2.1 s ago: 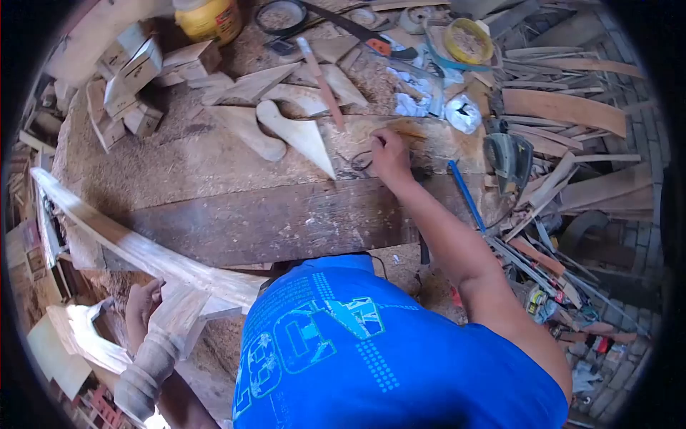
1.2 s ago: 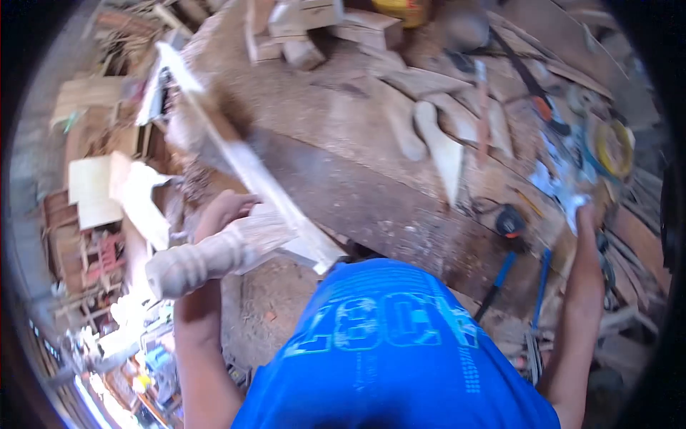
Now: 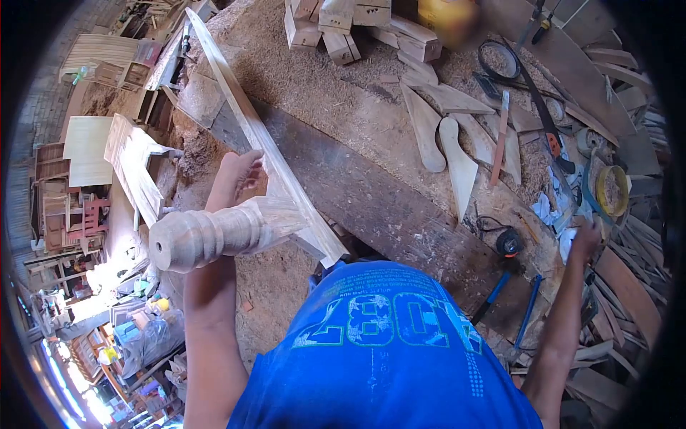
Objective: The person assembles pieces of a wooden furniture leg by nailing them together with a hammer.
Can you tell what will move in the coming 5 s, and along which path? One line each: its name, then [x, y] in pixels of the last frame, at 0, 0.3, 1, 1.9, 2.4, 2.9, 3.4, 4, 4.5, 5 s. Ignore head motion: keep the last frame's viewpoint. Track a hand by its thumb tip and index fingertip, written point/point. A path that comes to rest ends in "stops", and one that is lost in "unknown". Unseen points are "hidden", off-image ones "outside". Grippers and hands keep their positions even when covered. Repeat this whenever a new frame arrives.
claw hammer with blue and black handle: [495, 292] [495, 292] [495, 292] [495, 292] [495, 292] [521, 290] [350, 169] [226, 137] [240, 150] [213, 126]
small metal nail: hidden hidden [301, 141] hidden hidden hidden [262, 172] [264, 175] stops
left hand: [262, 152]/[260, 165] [251, 137]/[254, 148] [277, 149]/[281, 146] [269, 142]/[270, 140] [246, 133]/[247, 130] [248, 162]/[249, 159] [258, 172]/[263, 172] [261, 176]/[264, 179] stops
right hand: [590, 219]/[592, 220] [406, 184]/[409, 183] [311, 137]/[311, 144] [307, 154]/[313, 150] [494, 287]/[501, 293] [509, 282]/[505, 284] [359, 182]/[361, 177] [242, 144]/[238, 127] [253, 150]/[252, 139] [229, 135]/[228, 123]

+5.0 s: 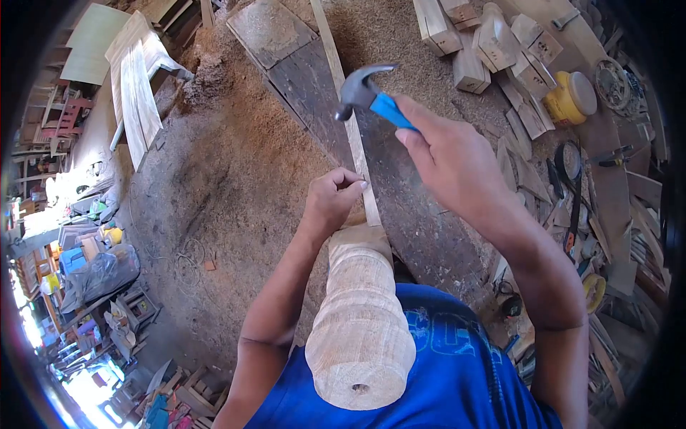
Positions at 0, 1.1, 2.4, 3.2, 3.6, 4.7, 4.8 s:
wooden furniture leg assembly with turned post and long rail: [361, 233] [369, 239] [370, 243] [372, 242] [372, 241] [359, 236] [360, 236]
claw hammer with blue and black handle: [394, 114] [453, 211] [467, 195] [468, 195] [468, 202] stops
left hand: [362, 187]/[359, 186] [370, 196]/[364, 209] [372, 205]/[353, 215] [375, 206]/[353, 217] [369, 199]/[359, 204] [365, 201]/[361, 203] [369, 203]/[364, 210]
right hand: [410, 141]/[403, 118] [452, 222]/[454, 201] [468, 200]/[471, 190] [468, 202]/[473, 191] [395, 207]/[389, 200] [376, 203]/[374, 203] [376, 204]/[377, 204]

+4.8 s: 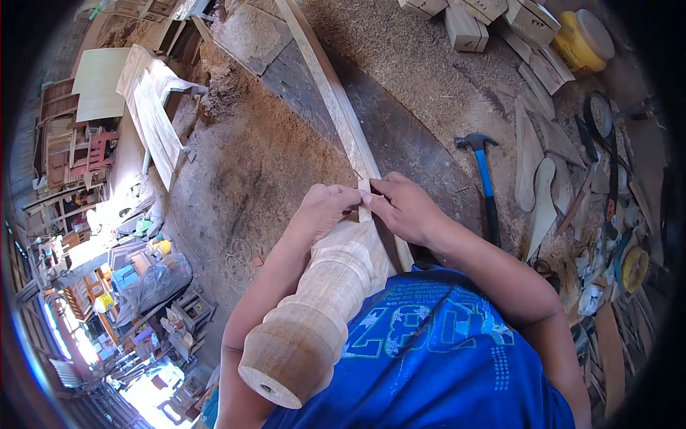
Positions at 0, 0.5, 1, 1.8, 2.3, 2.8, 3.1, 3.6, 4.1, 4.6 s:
claw hammer with blue and black handle: [486, 180] [486, 180] [486, 180] [486, 180] [486, 180] [486, 180] [486, 180] [486, 173] [308, 143] [281, 83]
right hand: [368, 197]/[375, 195] [369, 197]/[375, 192] [368, 198]/[370, 176] [369, 196]/[370, 175] [371, 194]/[372, 180] [371, 196]/[370, 176] [450, 170]/[461, 156] [480, 180]/[493, 175] [353, 169]/[339, 126] [332, 101]/[325, 53]

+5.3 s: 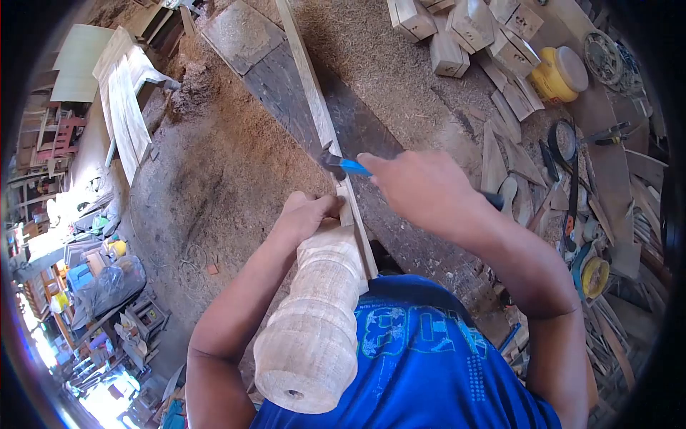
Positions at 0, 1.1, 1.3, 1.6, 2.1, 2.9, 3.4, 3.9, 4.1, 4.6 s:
wooden furniture leg assembly with turned post and long rail: [337, 234] [336, 233] [337, 232] [336, 232] [336, 233] [334, 233] [342, 239] [350, 237] stops
claw hammer with blue and black handle: [362, 169] [426, 19] [253, 194] [321, 107] [347, 190] [304, 183] [460, 192] [477, 192] [480, 184] [479, 180]
left hand: [340, 202]/[337, 213] [340, 199]/[343, 209] [339, 201]/[337, 212] [338, 200]/[340, 209] [340, 200]/[339, 212] [339, 200]/[338, 211] [338, 199]/[341, 209] [350, 197]/[343, 211] [362, 215]/[343, 223] [356, 218]/[342, 224]
right hand: [381, 174]/[375, 150] [410, 68]/[399, 13] [378, 184]/[364, 156] [391, 134]/[389, 80] [394, 200]/[375, 165] [383, 170]/[370, 123] [437, 214]/[440, 190] [442, 222]/[443, 207] [443, 216]/[444, 202] [444, 212]/[445, 198]

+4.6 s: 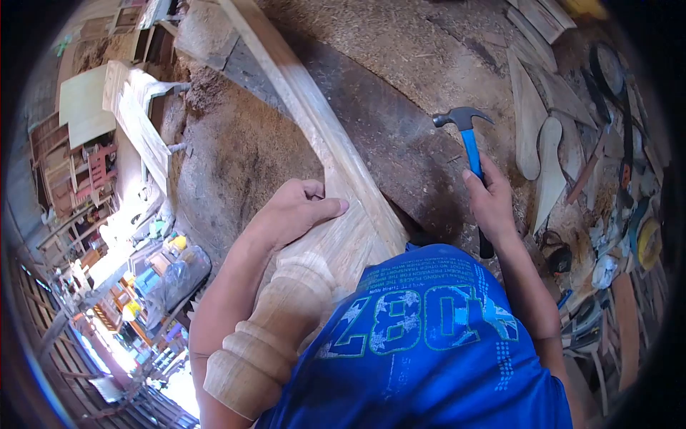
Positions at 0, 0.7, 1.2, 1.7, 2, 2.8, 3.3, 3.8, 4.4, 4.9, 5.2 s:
wooden furniture leg assembly with turned post and long rail: [343, 227] [256, 274] [299, 249] [339, 218] [336, 219] [287, 241] [320, 267] [350, 222] [353, 223] [340, 225] [326, 226]
claw hammer with blue and black handle: [473, 158] [401, 127] [304, 159] [255, 202] [286, 194] [306, 109] [429, 142] [426, 178] [498, 135] [497, 143] [497, 143]
small metal nail: [453, 158] [453, 158] [453, 158] [453, 158] [453, 158] [453, 158] [453, 158] [453, 158] [453, 158] [384, 149] [334, 146]
left hand: [344, 205]/[337, 210] [294, 381]/[280, 314] [378, 356]/[306, 315] [420, 333]/[411, 284] [417, 339]/[407, 292] [375, 375]/[325, 316] [202, 320]/[249, 283] [346, 177]/[338, 194] [348, 184]/[338, 201] [327, 162]/[328, 154] [313, 163]/[319, 154]
right hand: [467, 173]/[469, 154] [409, 157]/[397, 125] [273, 176]/[268, 172] [229, 219]/[222, 221] [259, 206]/[251, 207] [289, 146]/[275, 122] [432, 173]/[427, 140] [438, 200]/[434, 168] [485, 159]/[484, 153] [400, 155]/[401, 147] [324, 159]/[325, 150]

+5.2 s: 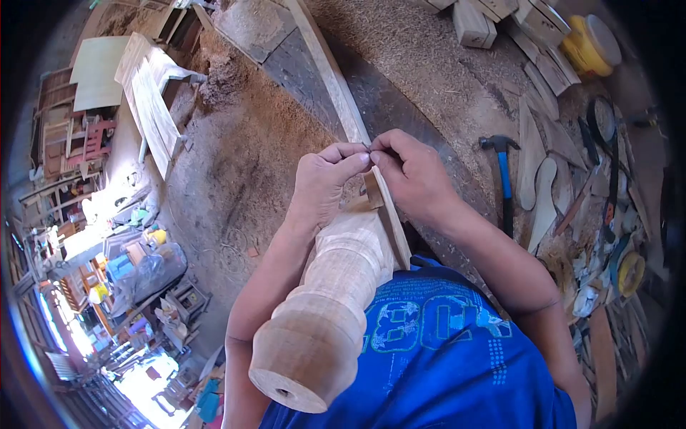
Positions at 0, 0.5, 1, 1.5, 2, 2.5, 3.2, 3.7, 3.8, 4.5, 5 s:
claw hammer with blue and black handle: [505, 180] [505, 180] [504, 173] [483, 151] [392, 140] [380, 91] [424, 151] [441, 171] [436, 153] [395, 120] [442, 191]
small metal nail: [370, 153] [371, 183] [373, 185] [375, 186] [377, 185] [379, 188] [372, 188] [374, 188] [374, 188] [378, 189] [370, 193]
left hand: [363, 158]/[367, 153] [358, 179]/[361, 176] [362, 183]/[366, 181] [366, 187]/[368, 184] [366, 190]/[367, 187] [368, 189]/[369, 186] [362, 187]/[368, 185] [367, 185]/[371, 187] [368, 188]/[372, 188] [369, 189]/[370, 188] [353, 176]/[359, 184]
right hand: [378, 155]/[377, 149] [473, 162]/[480, 154] [501, 183]/[511, 174] [483, 162]/[486, 156] [415, 149]/[404, 131] [407, 100]/[392, 87] [441, 161]/[434, 150] [450, 186]/[444, 167] [446, 170]/[438, 146] [426, 119]/[410, 94] [444, 207]/[445, 184]

